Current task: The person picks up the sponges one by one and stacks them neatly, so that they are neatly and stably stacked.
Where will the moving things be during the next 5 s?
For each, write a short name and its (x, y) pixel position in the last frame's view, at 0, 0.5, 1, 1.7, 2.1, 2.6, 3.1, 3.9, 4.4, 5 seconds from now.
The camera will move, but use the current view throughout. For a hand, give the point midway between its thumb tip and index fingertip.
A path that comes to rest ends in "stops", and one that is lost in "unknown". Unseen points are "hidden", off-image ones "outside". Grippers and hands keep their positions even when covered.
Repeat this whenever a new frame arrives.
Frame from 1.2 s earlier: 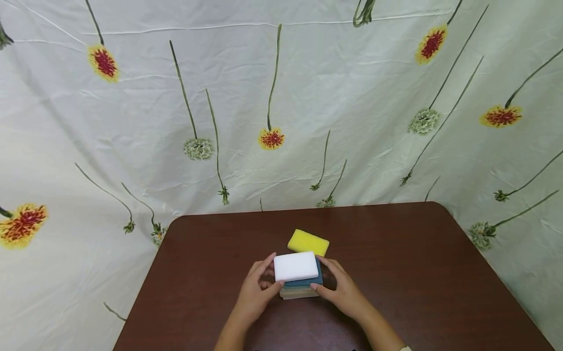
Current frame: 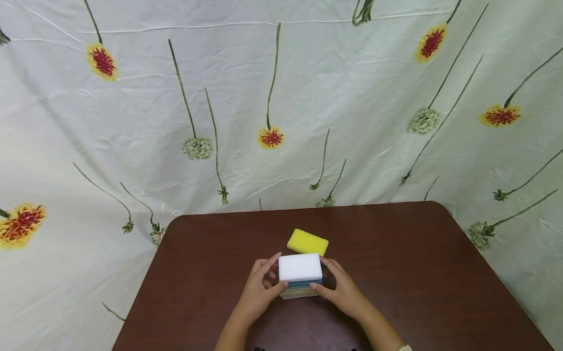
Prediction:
right hand: (301, 269) (303, 264) (309, 259) (317, 252) (316, 251) (313, 249) (313, 250) (313, 250) (316, 250) (319, 249)

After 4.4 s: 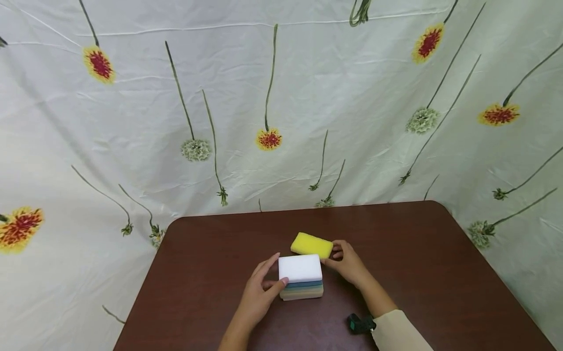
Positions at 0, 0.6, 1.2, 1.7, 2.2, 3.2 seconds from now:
yellow sponge: (311, 246) (314, 244) (317, 238) (313, 241) (306, 253) (300, 266)
right hand: (315, 251) (319, 250) (323, 245) (322, 247) (316, 256) (309, 263)

